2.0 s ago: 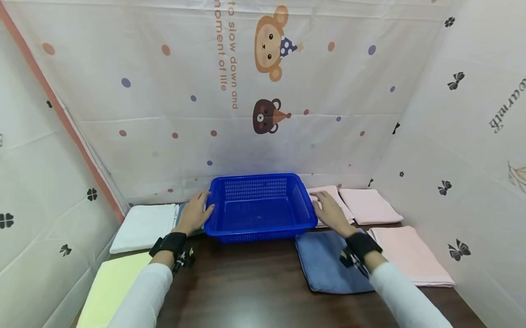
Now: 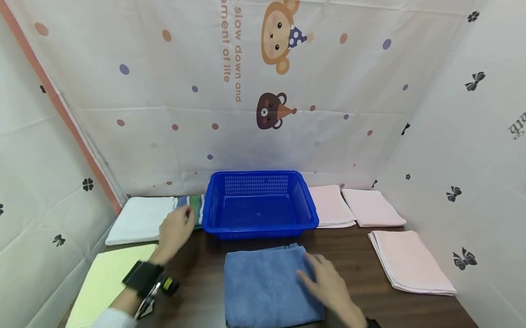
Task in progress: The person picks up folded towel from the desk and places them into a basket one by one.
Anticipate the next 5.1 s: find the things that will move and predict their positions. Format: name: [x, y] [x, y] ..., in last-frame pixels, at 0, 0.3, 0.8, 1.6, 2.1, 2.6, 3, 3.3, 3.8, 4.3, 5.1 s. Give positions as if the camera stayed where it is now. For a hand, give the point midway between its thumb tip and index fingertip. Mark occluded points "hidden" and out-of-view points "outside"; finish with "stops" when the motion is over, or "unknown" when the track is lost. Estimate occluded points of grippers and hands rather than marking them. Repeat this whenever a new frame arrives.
blue folded towel: [272, 286] [272, 285] [257, 282] [252, 281] [252, 195] [254, 206] [254, 211] [254, 210] stops
pink folded towel: [412, 261] [412, 261] [412, 261] [412, 261] [412, 261] [412, 261] [412, 261] [412, 261] [412, 261] [409, 260] [394, 266]
left hand: [193, 216] [207, 271] [223, 274] [217, 268] [220, 185] [227, 188] [225, 193] [228, 195] [212, 196] stops
right hand: [300, 268] [315, 280] [295, 285] [294, 276] [290, 191] [278, 201] [279, 208] [281, 196] [346, 186] [408, 241] [387, 252]

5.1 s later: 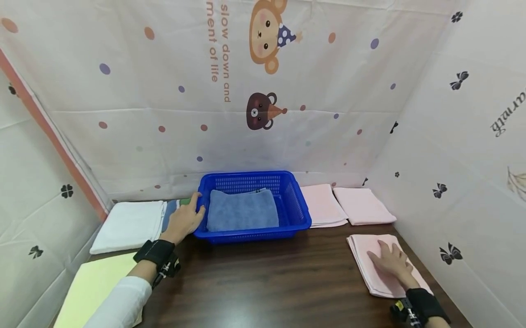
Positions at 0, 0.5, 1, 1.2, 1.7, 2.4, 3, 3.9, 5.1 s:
pink folded towel: [386, 264] [361, 271] [335, 277] [312, 279] [269, 284] [264, 284] [265, 284] [262, 285] [271, 201]
left hand: [202, 201] [202, 202] [202, 201] [205, 207] [241, 279] [234, 275] [246, 283] [236, 285] [252, 198]

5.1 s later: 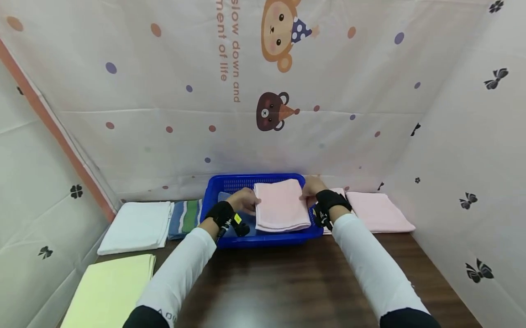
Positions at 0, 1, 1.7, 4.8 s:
pink folded towel: [380, 211] [380, 211] hidden [369, 284]
left hand: [261, 202] [262, 221] [206, 199] [211, 193]

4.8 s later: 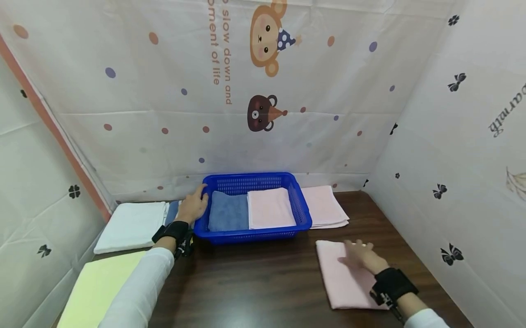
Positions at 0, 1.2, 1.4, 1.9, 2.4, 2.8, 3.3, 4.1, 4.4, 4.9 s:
pink folded towel: [352, 274] [262, 288] [255, 289] [243, 288] [242, 289] [241, 290] [243, 288] [236, 209] [233, 200] [232, 211]
left hand: [205, 190] [186, 264] [206, 291] [213, 285] [215, 286] [214, 285] [217, 288] [208, 206] [214, 192] [214, 205]
right hand: [345, 256] [283, 275] [281, 275] [272, 271] [262, 277] [266, 282] [265, 281] [263, 209] [255, 200] [254, 216]

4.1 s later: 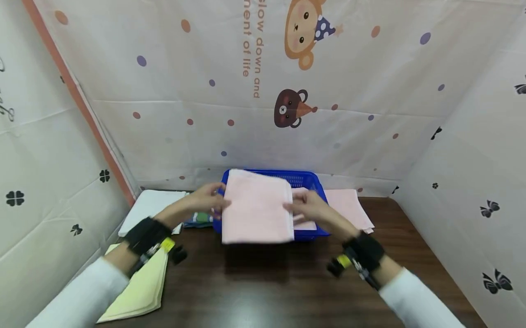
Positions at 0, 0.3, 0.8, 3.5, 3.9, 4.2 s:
pink folded towel: [258, 209] [254, 197] [253, 209] stops
pink folded towel: [348, 209] [348, 209] [348, 209] [361, 269] [358, 275] [341, 289]
left hand: [230, 203] [235, 188] [234, 200] [190, 233] [206, 264] [229, 280]
right hand: [287, 211] [277, 200] [274, 216] [372, 269] [373, 268] [357, 281]

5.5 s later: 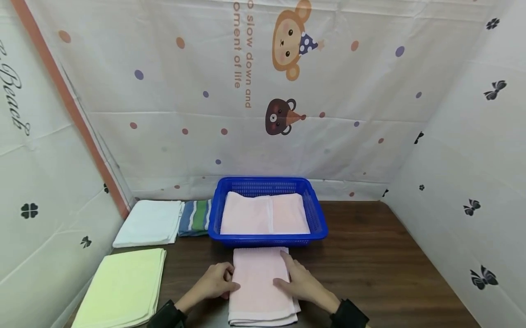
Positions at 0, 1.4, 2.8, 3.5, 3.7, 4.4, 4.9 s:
pink folded towel: [262, 285] [258, 284] [255, 257] [286, 208] stops
left hand: [237, 286] [233, 285] [227, 259] [265, 209] [267, 214] [253, 214] unknown
right hand: [279, 269] [284, 278] [286, 253] [308, 209] [309, 212] [313, 207] [318, 211]

